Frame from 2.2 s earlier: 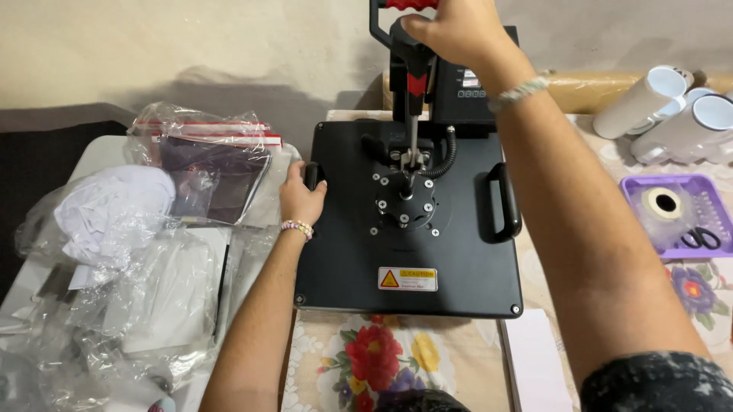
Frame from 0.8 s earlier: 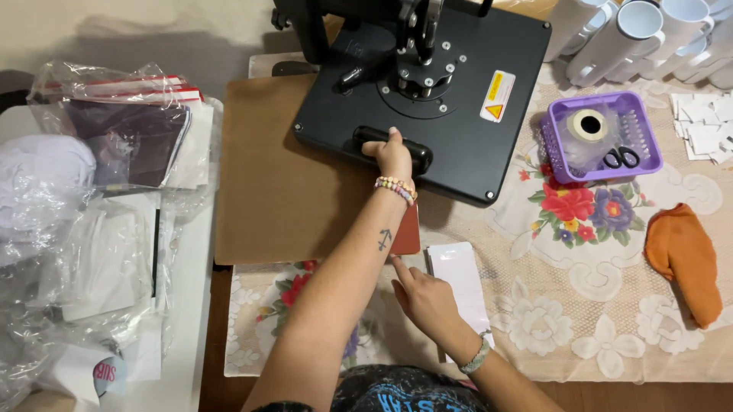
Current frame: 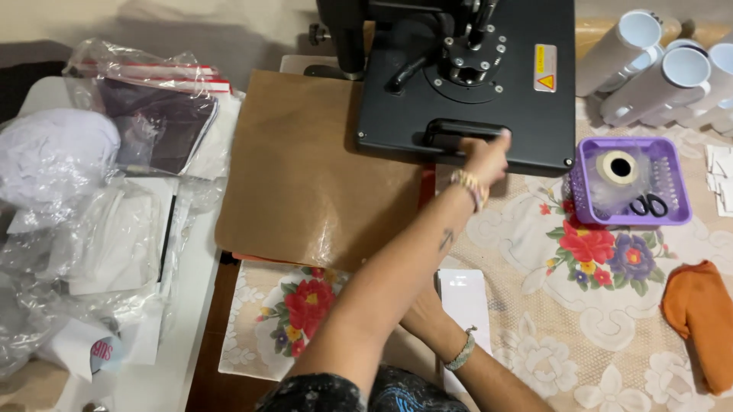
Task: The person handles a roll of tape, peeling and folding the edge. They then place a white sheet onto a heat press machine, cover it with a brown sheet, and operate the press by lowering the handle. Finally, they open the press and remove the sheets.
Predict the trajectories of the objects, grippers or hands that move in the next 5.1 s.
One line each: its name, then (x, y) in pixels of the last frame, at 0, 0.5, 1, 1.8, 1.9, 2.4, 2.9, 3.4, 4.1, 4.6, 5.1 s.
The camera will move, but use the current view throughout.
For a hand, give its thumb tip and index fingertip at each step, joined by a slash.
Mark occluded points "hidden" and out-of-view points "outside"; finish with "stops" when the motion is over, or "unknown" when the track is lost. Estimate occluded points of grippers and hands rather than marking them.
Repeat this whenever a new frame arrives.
brown protective sheet: (329, 172) (322, 172) (322, 172) (315, 253) (319, 281) (322, 349) (324, 320) (319, 314) stops
left hand: (511, 139)/(480, 139) (229, 259)/(233, 252) (226, 251)/(226, 230) (192, 342)/(197, 339) (185, 372)/(195, 367) (204, 404)/(206, 401) (240, 301)/(238, 293) (300, 212)/(298, 206) (313, 200)/(312, 193) (301, 197)/(300, 199) (299, 173)/(300, 163)
right hand: (401, 285)/(398, 282) (383, 273)/(383, 263) (396, 269)/(396, 270) (422, 365)/(420, 353) (421, 388)/(419, 378) outside (416, 303)/(427, 294) (376, 226)/(372, 215) (380, 207)/(376, 193) (376, 209)/(374, 199) (387, 187)/(391, 169)

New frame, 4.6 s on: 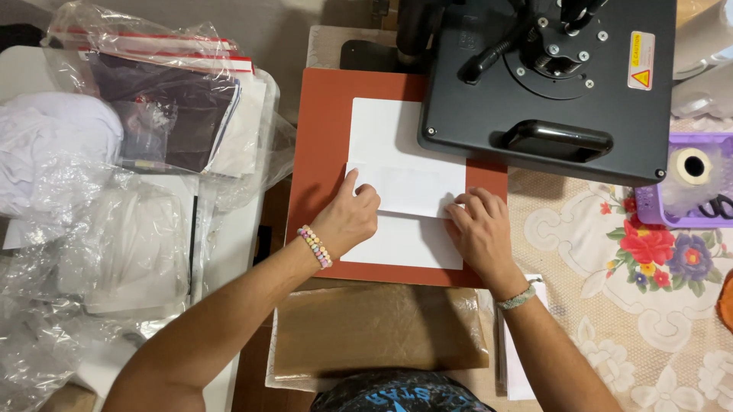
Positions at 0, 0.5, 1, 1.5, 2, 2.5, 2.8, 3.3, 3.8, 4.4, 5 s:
brown protective sheet: (380, 330) (380, 330) (380, 330) (380, 330) (384, 326) (377, 323) (373, 329) (373, 335) (386, 334) (393, 220) (393, 215)
left hand: (365, 207)/(364, 209) (354, 175)/(354, 163) (345, 227)/(345, 210) (395, 244)/(374, 213) (337, 342)/(333, 314) (316, 336)/(301, 279) (297, 319)/(297, 317) (290, 335)/(290, 325) (267, 328)/(271, 330) (300, 164)/(299, 163) (304, 145)/(299, 155)
right hand: (448, 218)/(449, 209) (464, 195)/(472, 176) (427, 250)/(426, 232) (415, 244)/(441, 211) (448, 324)/(447, 305) (439, 325)/(451, 280) (450, 326)/(473, 285) (460, 367)/(465, 369) (509, 378)/(506, 382) (523, 272)/(544, 259) (504, 308)/(527, 289)

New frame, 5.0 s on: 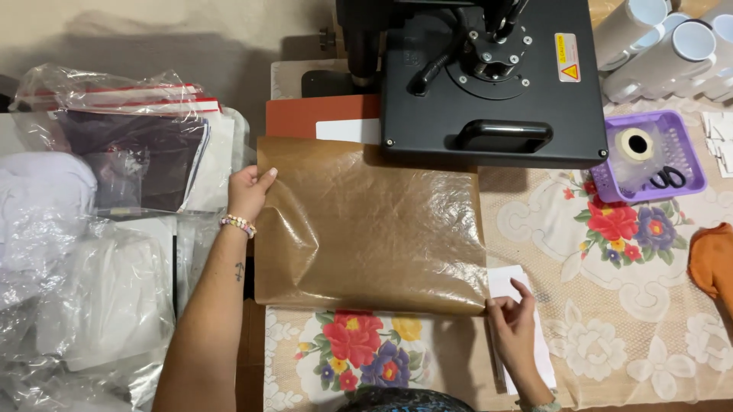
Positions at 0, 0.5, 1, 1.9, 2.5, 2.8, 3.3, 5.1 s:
black swing-away heat press: (493, 73) (493, 73) (493, 73) (493, 73) (493, 73) (492, 76) (481, 99) (372, 175)
brown protective sheet: (370, 225) (374, 197) (373, 183) (371, 186) (372, 185) (368, 185) (369, 186) hidden
left hand: (275, 169)/(271, 180) (272, 121)/(261, 122) (273, 156)/(266, 147) (362, 306)/(349, 272) (476, 312)/(478, 271) (475, 321)/(477, 274) (473, 320)/(479, 276) (277, 156)/(246, 122)
right hand: (489, 300)/(509, 278) (490, 236)/(512, 222) (479, 239)/(504, 225) (482, 238)/(497, 223) (502, 213)/(522, 197) (508, 132)/(532, 101) (490, 147)/(494, 138) unknown

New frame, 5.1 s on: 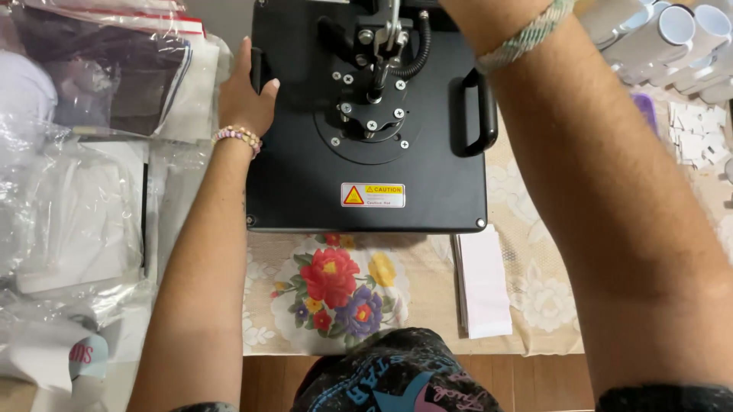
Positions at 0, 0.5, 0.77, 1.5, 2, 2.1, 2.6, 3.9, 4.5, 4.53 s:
black swing-away heat press: (366, 120) (367, 118) (368, 121) (396, 112) (383, 105) (381, 103) (377, 103) (401, 149) (422, 131) (422, 128)
left hand: (272, 80)/(241, 36) (263, 83)/(246, 34) (258, 89)/(250, 35) (488, 277)/(457, 176) (451, 204)/(436, 186) (442, 197)/(434, 190) (442, 196)/(434, 188) (454, 175)/(406, 197) (447, 179)/(400, 199) (448, 180)/(399, 198)

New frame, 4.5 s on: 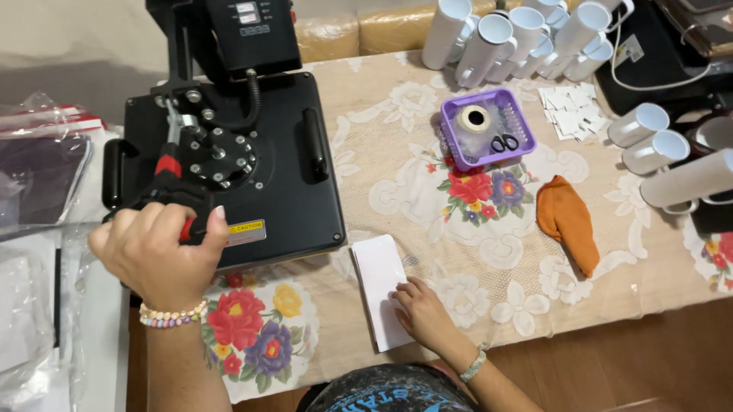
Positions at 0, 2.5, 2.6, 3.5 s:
black swing-away heat press: (227, 166) hidden (257, 167) (280, 152)
right hand: (397, 309)/(392, 295) (566, 162)/(579, 145) (557, 188)/(573, 167) (552, 226)/(561, 207)

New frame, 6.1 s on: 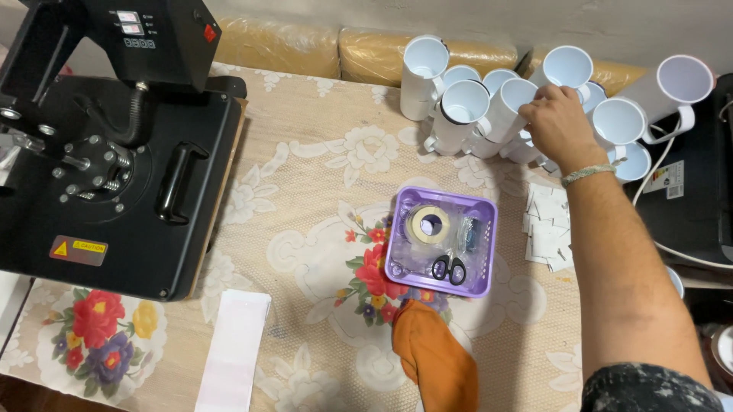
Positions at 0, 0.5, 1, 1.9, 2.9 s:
black swing-away heat press: hidden hidden hidden outside (29, 215)
orange cloth mitt: (438, 360) (438, 360) (441, 384) outside outside
right hand: (526, 129)/(527, 117) (481, 222)/(491, 203) (390, 391)/(386, 379) (136, 399)/(129, 375) (405, 360)/(435, 336)

